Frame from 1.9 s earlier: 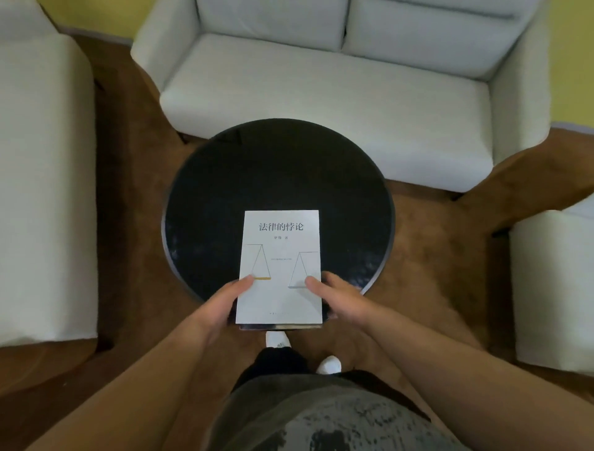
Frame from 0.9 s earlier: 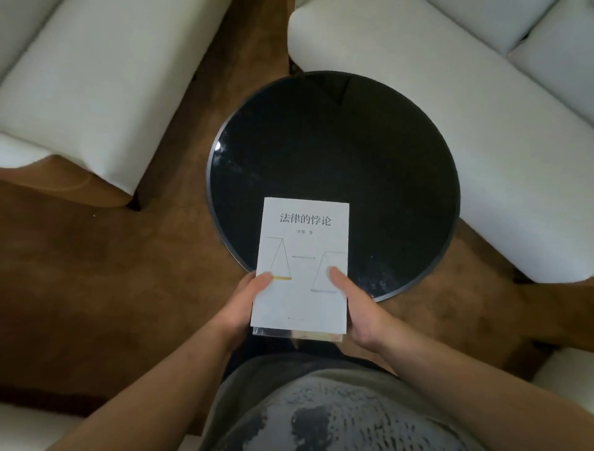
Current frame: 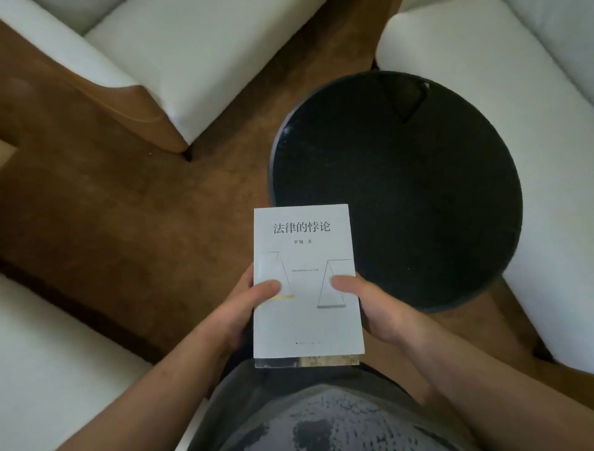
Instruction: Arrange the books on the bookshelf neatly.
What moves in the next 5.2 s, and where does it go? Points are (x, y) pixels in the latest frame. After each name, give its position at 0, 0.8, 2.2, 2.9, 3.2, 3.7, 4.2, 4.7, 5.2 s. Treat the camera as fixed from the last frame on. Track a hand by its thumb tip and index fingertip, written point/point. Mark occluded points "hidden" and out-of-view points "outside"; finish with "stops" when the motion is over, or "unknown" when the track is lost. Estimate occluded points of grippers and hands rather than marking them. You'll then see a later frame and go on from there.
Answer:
stack of books with white cover on top: (305, 284) outside outside outside outside outside outside outside outside
left hand: (282, 286)/(281, 263) outside outside outside outside outside outside outside outside
right hand: (328, 282)/(320, 270) outside outside outside outside outside outside outside outside

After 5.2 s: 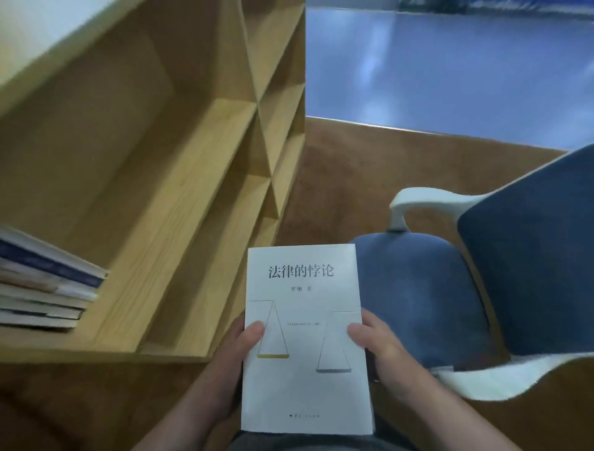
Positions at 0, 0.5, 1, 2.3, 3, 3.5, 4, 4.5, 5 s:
stack of books with white cover on top: (305, 337) (247, 255) (197, 194) (140, 188) (140, 189) (146, 189) (133, 195) (117, 206) (102, 210)
red book and white fish-patterned book pair: hidden hidden hidden hidden hidden hidden hidden (126, 181) (109, 185)
dark straw-patterned book and orange book pair: hidden hidden hidden hidden hidden hidden hidden (130, 200) (113, 209)
left hand: (268, 323)/(284, 315) (212, 251)/(225, 253) (167, 205)/(171, 199) (130, 203)/(109, 209) (146, 201)/(90, 211) (181, 209)/(124, 207) (145, 220)/(115, 217) (154, 210)/(111, 221) (117, 219)/(47, 252)
right hand: (342, 331)/(323, 313) (272, 234)/(255, 232) (215, 168)/(204, 183) (158, 165)/(137, 173) (154, 172)/(125, 169) (168, 173)/(122, 152) (148, 170)/(125, 161) (140, 197)/(110, 183) (141, 222)/(96, 197)

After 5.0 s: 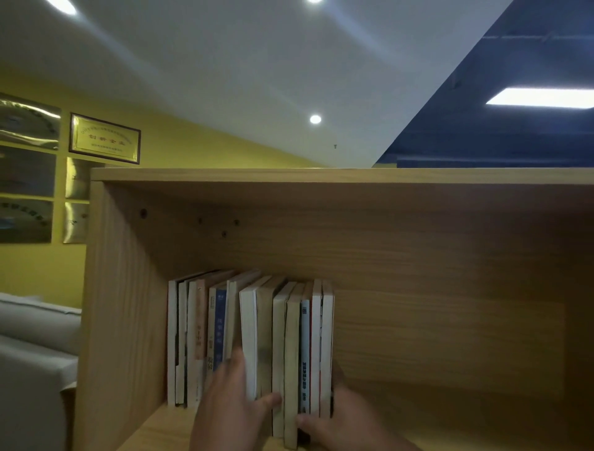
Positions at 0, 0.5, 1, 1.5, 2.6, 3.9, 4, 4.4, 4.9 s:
stack of books with white cover on top: (289, 358) (278, 349) (275, 346) (275, 347) hidden hidden hidden hidden hidden
red book and white fish-patterned book pair: (321, 352) (309, 342) (306, 343) (307, 344) (357, 350) (344, 351) (340, 352) (318, 353) (302, 351)
dark straw-patterned book and orange book pair: (286, 361) (277, 350) (273, 348) (273, 350) (276, 330) stops
left hand: (282, 377)/(224, 327) (260, 365)/(234, 324) (266, 428)/(278, 365) (270, 445)/(282, 363) (325, 369)/(325, 358) (339, 341)/(331, 301) (339, 346)/(323, 305) (320, 344)/(310, 320) (303, 385)/(294, 319)
right hand: (291, 413)/(310, 354) (282, 396)/(304, 347) (283, 394)/(299, 345) (292, 389)/(308, 341) (372, 362)/(370, 341) (368, 356)/(361, 349) (355, 361)/(355, 342) (313, 410)/(326, 340) (285, 394)/(302, 332)

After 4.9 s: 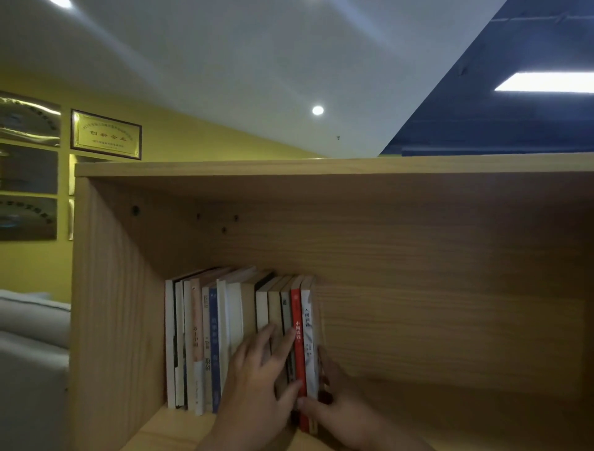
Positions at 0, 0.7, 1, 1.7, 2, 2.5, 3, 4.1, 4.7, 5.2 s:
red book and white fish-patterned book pair: (305, 352) (310, 355) (279, 354) stops
dark straw-patterned book and orange book pair: (270, 321) (270, 321) (279, 362) (278, 362) (273, 364) (268, 375) (242, 390) (367, 367) (368, 340) (356, 358)
left hand: (307, 388)/(296, 320) (295, 358)/(272, 308) (289, 299)/(286, 276) (281, 305)/(280, 289) (274, 307)/(282, 286) (264, 319)/(251, 278) (236, 385)/(220, 374) (287, 396)/(310, 386) (310, 294)/(319, 310) (356, 331)/(338, 320)
right hand: (288, 398)/(305, 332) (296, 404)/(316, 335) (295, 403)/(316, 335) (295, 403)/(316, 334) (295, 403)/(315, 332) (297, 403)/(316, 334) (298, 397)/(316, 335) (394, 342)/(390, 347) (441, 349)/(421, 351) (388, 391)/(378, 393)

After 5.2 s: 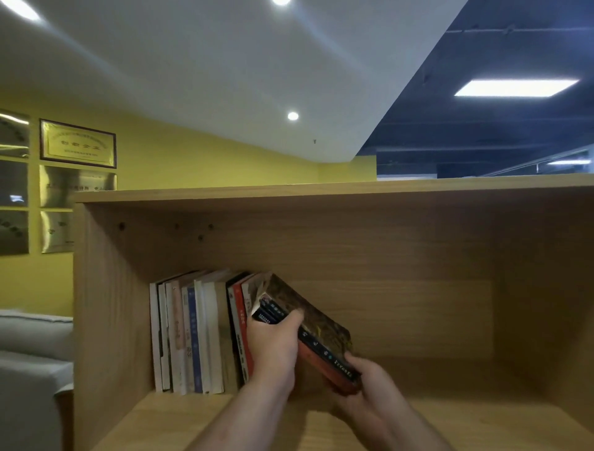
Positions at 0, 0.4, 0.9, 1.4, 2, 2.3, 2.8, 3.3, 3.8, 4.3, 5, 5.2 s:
dark straw-patterned book and orange book pair: (307, 335) (290, 337) (270, 343) (266, 332) (270, 334) (270, 334) (270, 334) (270, 334) (270, 334) (242, 330) (223, 308) (223, 308)
black-and-orange book and white books bunch: (216, 335) (216, 335) (216, 335) (216, 335) (200, 326) (202, 326) (202, 319) (187, 336) (146, 357) (108, 368) (254, 350) (293, 337)
left hand: (305, 313)/(292, 306) (296, 304)/(281, 297) (253, 349)/(231, 314) (241, 352)/(225, 317) (234, 301)/(225, 275) (239, 300)/(228, 277) (243, 312)/(192, 281) (235, 346)/(184, 326) (199, 366)/(148, 341) (159, 383)/(114, 364) (214, 316)/(240, 323) (261, 345)/(269, 343)
right hand: (335, 360)/(330, 363) (292, 371)/(304, 340) (261, 386)/(285, 322) (247, 363)/(276, 312) (250, 363)/(279, 313) (250, 364)/(280, 313) (251, 367)/(278, 315) (251, 363)/(280, 315) (253, 366)/(279, 319) (239, 364)/(260, 325) (311, 328)/(296, 336) (335, 315)/(312, 322)

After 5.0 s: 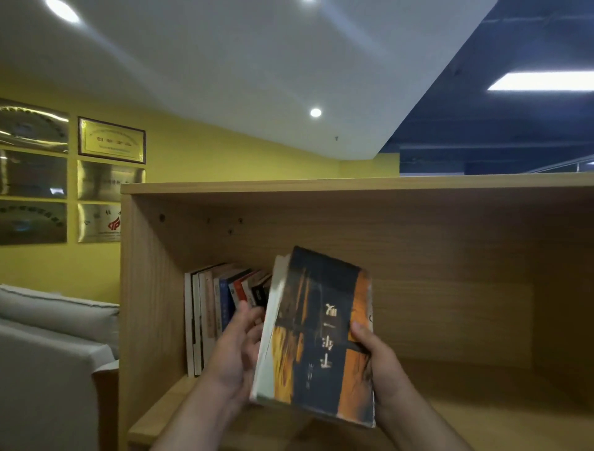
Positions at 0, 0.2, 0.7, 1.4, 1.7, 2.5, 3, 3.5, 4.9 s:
black-and-orange book and white books bunch: (317, 337) (343, 318) (317, 323) (326, 327) (321, 337) (301, 334) (293, 328) (291, 327) (303, 326)
left hand: (250, 306)/(272, 315) (299, 336)/(301, 336) (296, 302)/(287, 309) (301, 300)/(309, 301) (306, 291)/(317, 289) (282, 320)/(257, 311) (272, 332)/(243, 300) (264, 369)/(240, 308) (219, 323)/(199, 309)
right hand: (342, 324)/(326, 331) (368, 312)/(343, 318) (368, 389)/(377, 323) (323, 357)/(345, 325) (306, 355)/(321, 323) (293, 381)/(305, 329) (281, 368)/(296, 326) (278, 369)/(296, 323) (285, 372)/(301, 327)

